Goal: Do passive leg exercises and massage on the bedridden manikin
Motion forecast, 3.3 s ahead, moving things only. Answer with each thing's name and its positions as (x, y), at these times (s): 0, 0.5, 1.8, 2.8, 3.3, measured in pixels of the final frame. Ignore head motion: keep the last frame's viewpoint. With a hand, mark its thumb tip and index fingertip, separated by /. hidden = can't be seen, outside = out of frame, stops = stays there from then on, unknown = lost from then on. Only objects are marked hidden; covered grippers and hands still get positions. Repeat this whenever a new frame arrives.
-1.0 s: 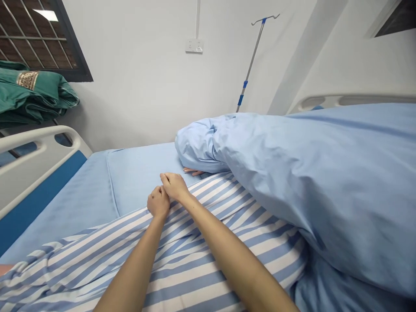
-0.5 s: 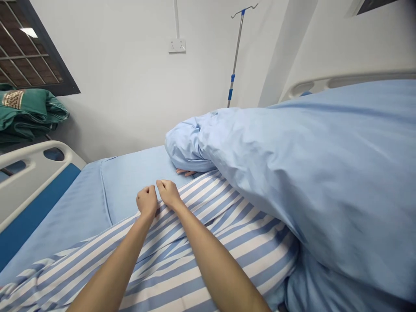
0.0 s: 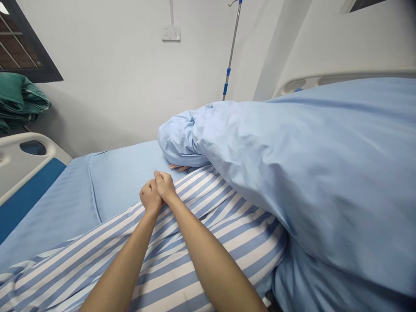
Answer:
left hand: (155, 182)/(159, 192) (154, 183)/(160, 191) (170, 175)/(173, 182) (179, 165)/(183, 171) (181, 168)/(186, 171)
right hand: (157, 172)/(160, 183) (155, 169)/(159, 180) (169, 165)/(169, 174) (183, 159)/(182, 168) (187, 155)/(187, 164)

